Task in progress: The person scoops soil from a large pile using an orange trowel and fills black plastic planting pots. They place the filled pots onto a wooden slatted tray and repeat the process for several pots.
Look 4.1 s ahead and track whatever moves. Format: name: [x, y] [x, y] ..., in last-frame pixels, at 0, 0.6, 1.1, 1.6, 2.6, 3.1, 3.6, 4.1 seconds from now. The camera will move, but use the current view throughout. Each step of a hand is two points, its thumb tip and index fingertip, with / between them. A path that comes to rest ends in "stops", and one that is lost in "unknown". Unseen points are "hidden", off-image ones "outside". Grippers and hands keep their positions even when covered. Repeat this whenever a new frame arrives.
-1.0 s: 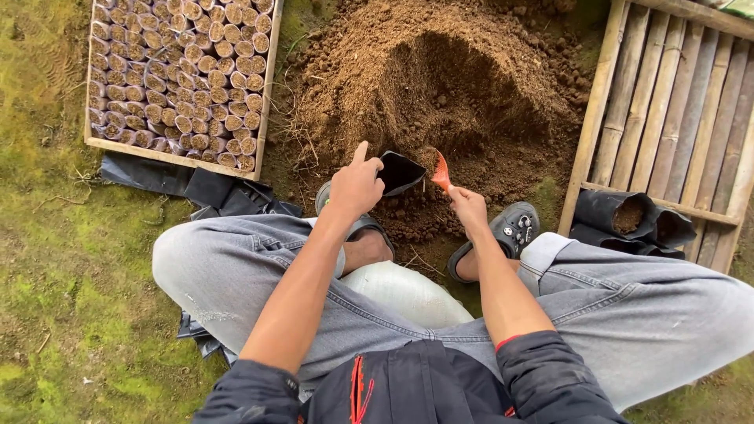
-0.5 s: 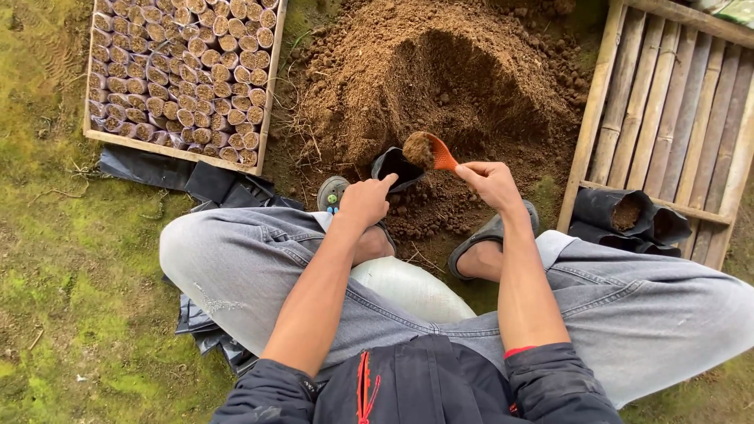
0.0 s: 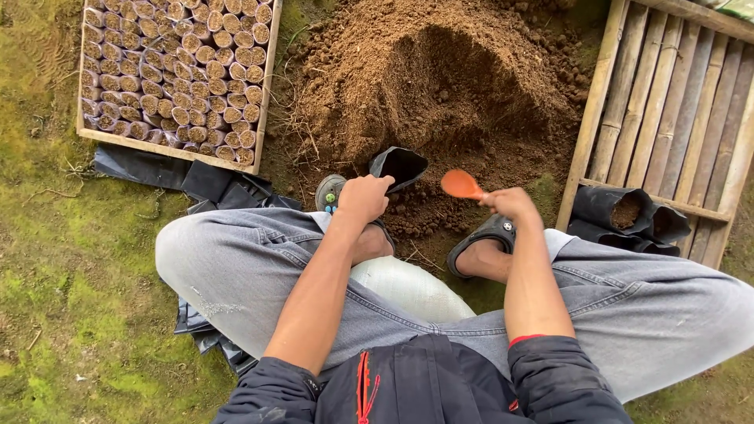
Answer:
orange plastic scoop: [465, 187] [442, 161] [454, 131] [429, 182] [428, 163] [485, 151] [447, 165] [428, 180]
black plastic planting bag: [399, 168] [405, 169] [402, 173] [400, 177] [398, 173] [398, 178] [406, 187] [388, 186]
left hand: [385, 198]/[390, 180] [394, 163]/[384, 172] [382, 170]/[378, 176] [379, 173]/[376, 180] [380, 180]/[369, 189] [381, 185]/[370, 192] [383, 181]/[380, 177] [355, 173]/[354, 184]
right hand: [480, 198]/[482, 202] [452, 174]/[452, 187] [472, 158]/[471, 152] [435, 192]/[430, 195] [447, 175]/[449, 167] [486, 175]/[480, 174] [456, 190]/[455, 185] [435, 195]/[427, 195]

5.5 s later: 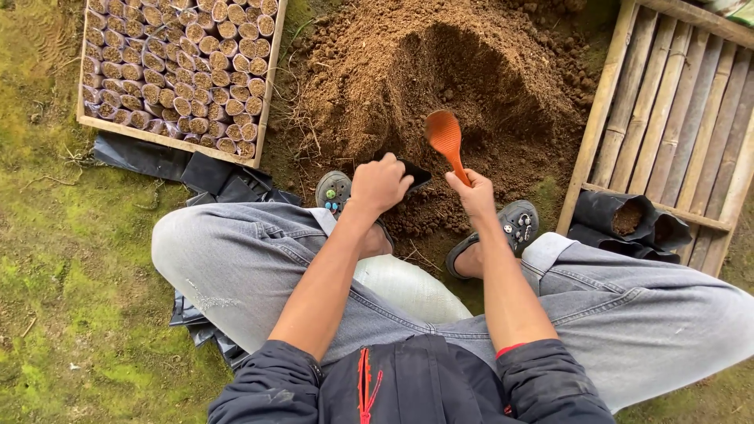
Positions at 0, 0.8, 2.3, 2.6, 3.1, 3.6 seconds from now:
orange plastic scoop: [447, 139] [400, 141] [458, 159] [444, 170] [439, 155] [451, 136]
black plastic planting bag: [409, 175] [394, 182] [396, 173] stops
left hand: [411, 178]/[398, 179] [383, 180]/[365, 188] [386, 158]/[365, 177] [382, 153]/[362, 174] [378, 151]/[362, 168] [376, 150]/[365, 162]
right hand: [445, 177]/[449, 175] [412, 173]/[415, 177] [465, 189]/[458, 184] [451, 195]/[441, 192] [455, 169]/[450, 181] [472, 164]/[468, 161]

